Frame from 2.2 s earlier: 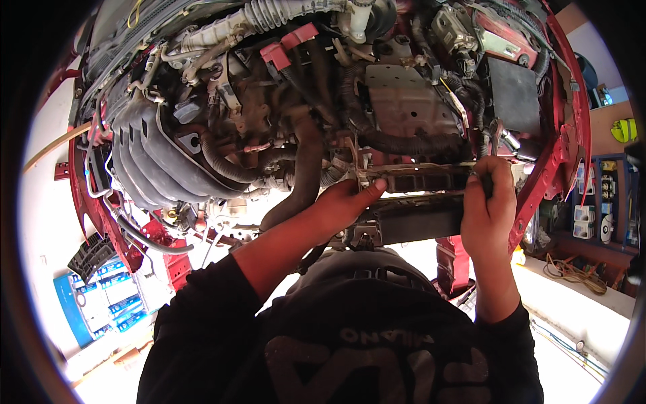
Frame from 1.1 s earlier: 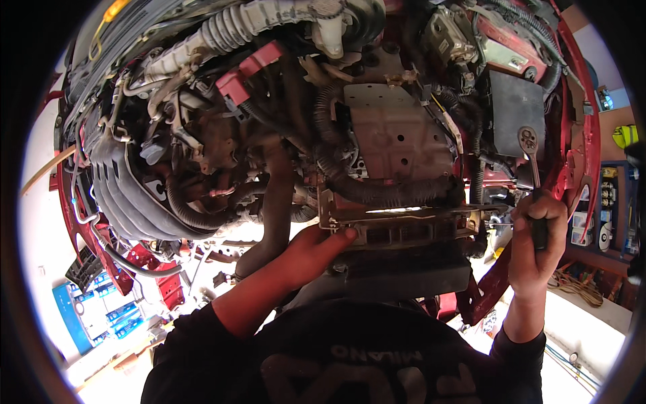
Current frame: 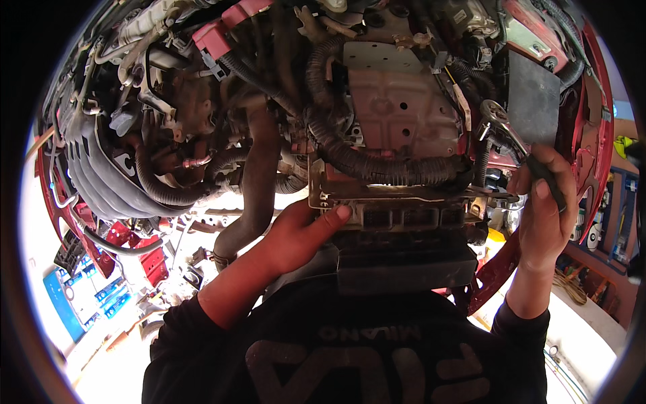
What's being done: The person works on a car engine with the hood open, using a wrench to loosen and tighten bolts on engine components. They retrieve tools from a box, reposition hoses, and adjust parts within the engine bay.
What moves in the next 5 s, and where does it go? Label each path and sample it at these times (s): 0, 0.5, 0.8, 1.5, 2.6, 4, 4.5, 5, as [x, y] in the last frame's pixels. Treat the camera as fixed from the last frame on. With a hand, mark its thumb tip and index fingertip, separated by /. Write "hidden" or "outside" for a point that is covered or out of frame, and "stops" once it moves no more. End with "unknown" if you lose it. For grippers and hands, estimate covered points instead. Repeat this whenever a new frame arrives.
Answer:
ratchet wrench with dark handle: [523, 151] [475, 124] [449, 148] [429, 17] [556, 151] [514, 144] [516, 142] hidden
black corrugated wiring hose: [382, 171] [382, 171] [382, 171] [332, 70] [462, 137] hidden hidden hidden
left hand: [345, 208]/[351, 195] [345, 209]/[348, 192] [344, 210]/[347, 193] [340, 228]/[323, 183] [464, 165]/[464, 126] [477, 187]/[476, 137] [474, 181]/[472, 129] [489, 187]/[509, 155]
right hand: [541, 181]/[533, 144] [487, 154]/[472, 127] [465, 182]/[459, 165] [420, 27]/[418, 15] [580, 152]/[563, 139] [534, 139]/[538, 131] [543, 134]/[551, 134] [502, 127]/[511, 119]

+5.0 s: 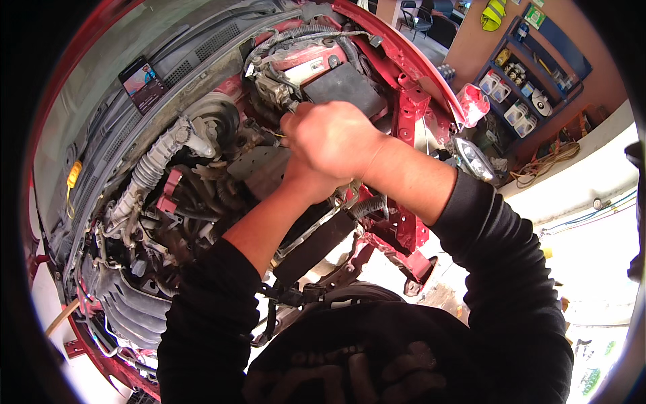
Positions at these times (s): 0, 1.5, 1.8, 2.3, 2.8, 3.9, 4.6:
ratchet wrench with dark handle: hidden hidden [329, 147] [329, 139] [344, 132] [343, 132] [333, 131]
left hand: [353, 171]/[347, 142] [345, 174]/[337, 152] [341, 179]/[329, 157] [343, 177]/[330, 158] [341, 179]/[325, 159] stops
right hand: [306, 140]/[311, 129] [305, 135]/[310, 125] [320, 124]/[324, 116] [318, 118]/[327, 111] [346, 105]/[359, 103] [335, 104]/[346, 102] [330, 110]/[333, 103]

